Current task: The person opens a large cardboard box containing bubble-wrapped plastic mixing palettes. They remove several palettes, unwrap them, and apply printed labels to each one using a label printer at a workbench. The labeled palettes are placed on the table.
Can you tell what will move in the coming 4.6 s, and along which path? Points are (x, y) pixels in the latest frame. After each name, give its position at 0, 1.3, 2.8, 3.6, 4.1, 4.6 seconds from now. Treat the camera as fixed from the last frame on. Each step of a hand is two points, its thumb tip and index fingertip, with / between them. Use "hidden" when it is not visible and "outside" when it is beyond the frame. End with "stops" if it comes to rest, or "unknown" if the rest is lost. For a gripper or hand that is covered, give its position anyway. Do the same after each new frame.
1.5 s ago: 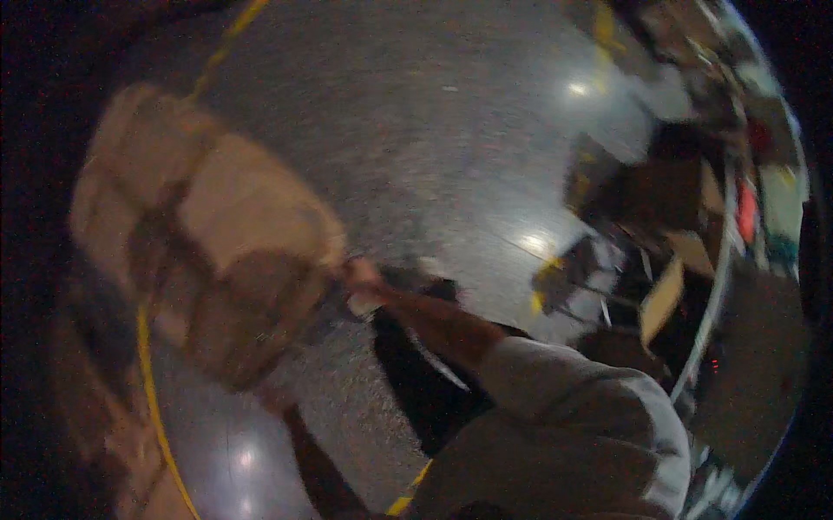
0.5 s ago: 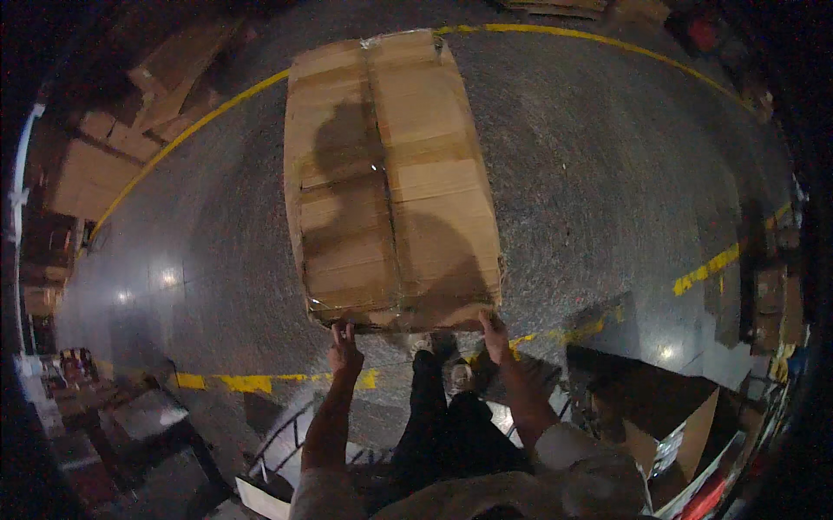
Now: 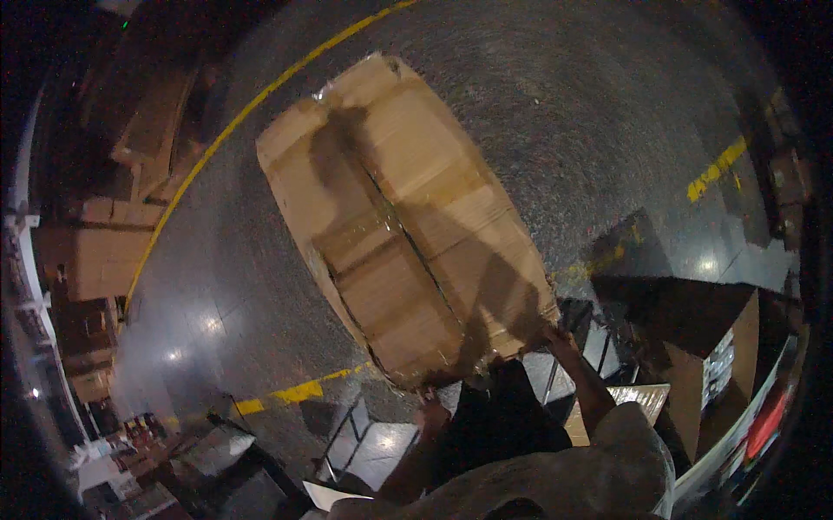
large cardboard box of white palettes: (404, 227) (397, 205) stops
left hand: (441, 407)/(430, 386) (466, 327)/(462, 321) (672, 499)/(671, 497) (692, 507)/(694, 504) (651, 463)/(647, 460) (667, 395)/(657, 399)
right hand: (550, 331)/(541, 330) (427, 489)/(425, 486) (560, 515)/(556, 512) (575, 506)/(567, 504) (592, 500)/(593, 498) (709, 474)/(707, 478)

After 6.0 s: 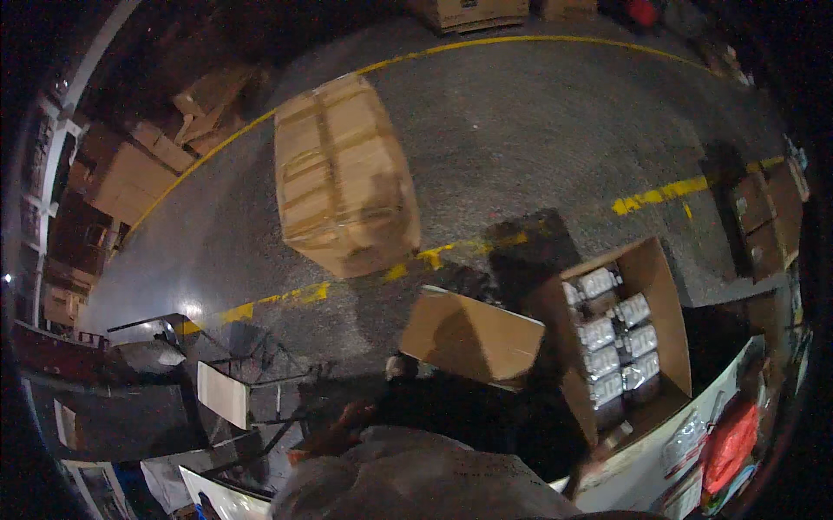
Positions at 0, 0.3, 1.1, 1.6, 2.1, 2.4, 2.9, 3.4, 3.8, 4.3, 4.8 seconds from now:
large cardboard box of white palettes: (344, 175) (344, 175) (344, 175) (344, 175) (345, 161) (338, 156) (344, 161) (349, 167) (343, 168) (346, 176) (348, 186)
gold-handled scissors: (614, 435) (385, 295) (381, 253) (315, 138) (326, 107) (330, 88) (351, 80) (327, 110) (331, 126) (340, 161) (340, 163)
left hand: (359, 391)/(366, 398) (282, 431)/(287, 437) (220, 261)/(225, 261) (246, 175)/(251, 175) (311, 113)/(316, 106) (308, 113)/(309, 107) (307, 110)/(309, 107) (321, 112)/(323, 114) (302, 104)/(302, 104) (308, 100)/(312, 91) (323, 132)/(325, 129)
right hand: (563, 425)/(570, 417) (392, 313)/(398, 303) (374, 255)/(378, 259) (313, 142)/(317, 139) (321, 111)/(327, 106) (327, 91)/(327, 91) (349, 81)/(350, 82) (324, 112)/(328, 110) (327, 129)/(333, 124) (334, 165)/(339, 166) (336, 168)/(344, 163)

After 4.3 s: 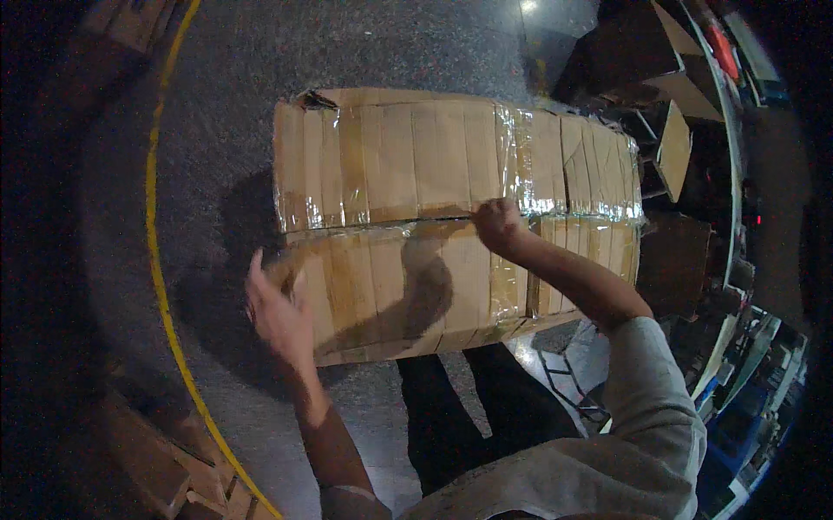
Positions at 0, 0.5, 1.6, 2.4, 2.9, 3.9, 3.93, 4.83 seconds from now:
large cardboard box of white palettes: (449, 224) (454, 226) (464, 226) (483, 211) (491, 219) (473, 260) (469, 256) (459, 227)
gold-handled scissors: (466, 217) (511, 209) (646, 230) (617, 228) (646, 220) (619, 312) (613, 316) (572, 225)
left hand: (301, 271)/(273, 256) (421, 237)/(402, 234) (452, 341)/(439, 330) (560, 217)/(542, 221) (610, 271)/(602, 273) (570, 385)/(539, 371) (563, 372)/(531, 360) (545, 256)/(541, 252)
right hand: (481, 229)/(478, 220) (523, 218)/(515, 202) (648, 247)/(648, 235) (624, 239)/(622, 221) (652, 226)/(645, 218) (624, 310)/(617, 309) (620, 315)/(613, 315) (569, 233)/(566, 227)

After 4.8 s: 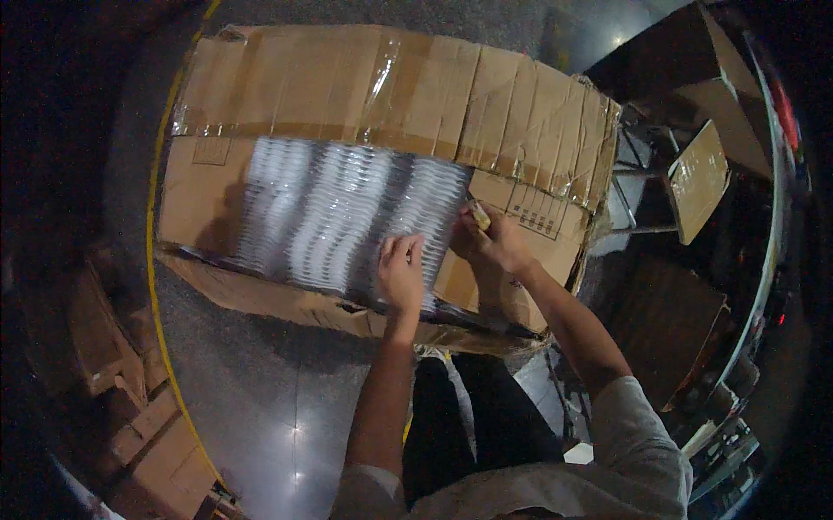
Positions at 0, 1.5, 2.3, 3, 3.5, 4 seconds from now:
large cardboard box of white palettes: (377, 195) (455, 147) (445, 144) (413, 155) (436, 168) (407, 173)
gold-handled scissors: (478, 213) (574, 305) (573, 285) (597, 84) (583, 99) (614, 128)
left hand: (419, 241)/(414, 234) (455, 25)/(429, 25) (455, 54)/(446, 27) (307, 271)/(279, 281) (287, 264)/(268, 277) (300, 247)/(268, 252)
right hand: (467, 222)/(468, 214) (569, 306)/(592, 280) (560, 291)/(569, 279) (596, 98)/(594, 76) (586, 111)/(589, 100) (618, 138)/(627, 141)

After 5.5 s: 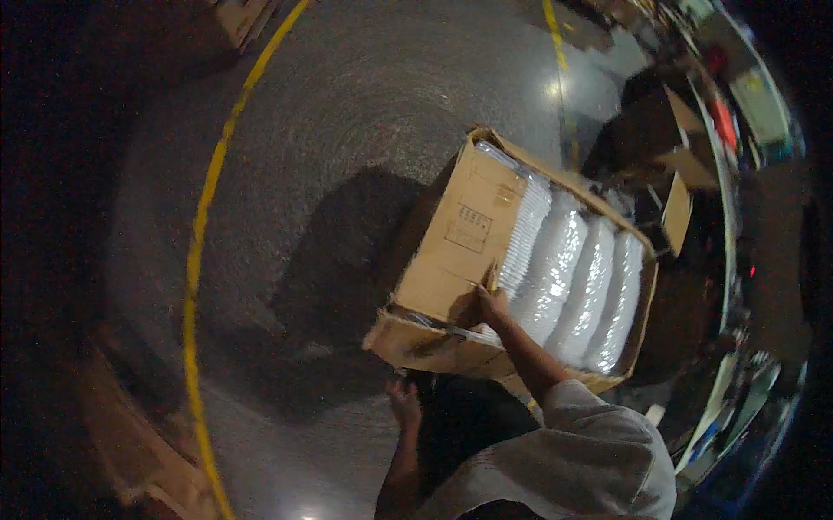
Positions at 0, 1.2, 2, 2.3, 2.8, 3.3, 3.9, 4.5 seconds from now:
large cardboard box of white palettes: (521, 266) (517, 267) (515, 279) (530, 268) (591, 255) stops
gold-handled scissors: (492, 279) (416, 366) (377, 369) (404, 313) (482, 225) (526, 233) (605, 189) (573, 152)
left hand: (413, 389)/(397, 381) (408, 237)/(395, 210) (444, 201)/(432, 173) (494, 174)/(495, 144) (455, 139)/(458, 141) (457, 76)/(450, 87) (498, 38)/(490, 44) (609, 79)/(603, 82)
right hand: (478, 285)/(484, 288) (407, 351)/(395, 367) (392, 358)/(369, 362) (433, 316)/(418, 310) (486, 211)/(478, 211) (529, 223)/(513, 227) (600, 182)/(593, 189) (571, 144)/(566, 152)

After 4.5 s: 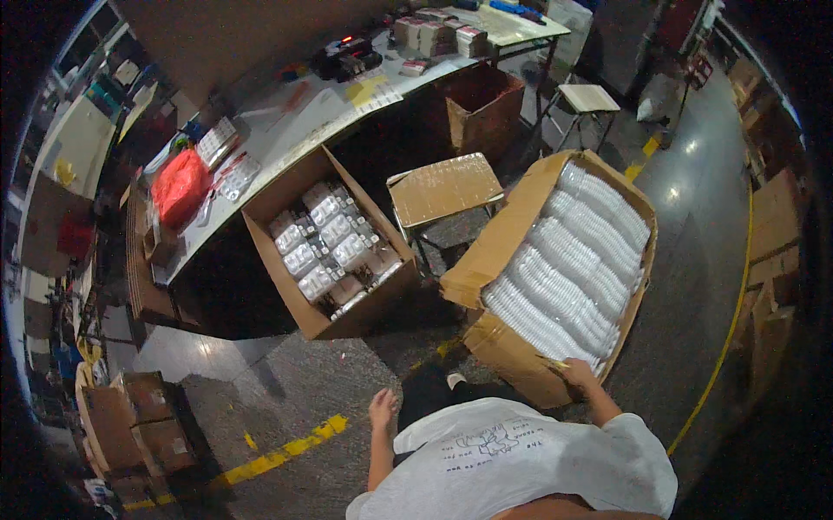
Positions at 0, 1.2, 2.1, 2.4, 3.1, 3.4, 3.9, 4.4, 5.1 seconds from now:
gold-handled scissors: (556, 364) (541, 315) (548, 289) (516, 202) (445, 130) (440, 130) (332, 101) (279, 80) hidden
stool with brown cardboard seat: (444, 190) (444, 190) (444, 190) (444, 190) (444, 190) (444, 190) (444, 190) (455, 169) (467, 144)
left hand: (388, 392)/(388, 390) (345, 335)/(346, 335) (344, 340)/(346, 342) (349, 337)/(350, 339) (375, 270)/(379, 275) (341, 217)/(347, 221) (287, 152)/(273, 157) (287, 151)/(271, 156) (278, 167)/(267, 166)
right hand: (559, 372)/(562, 368) (547, 321)/(547, 318) (544, 300)/(542, 295) (526, 211)/(522, 207) (450, 129)/(453, 137) (446, 131)/(445, 137) (342, 97)/(346, 102) (279, 78)/(278, 82) (417, 109)/(417, 112)

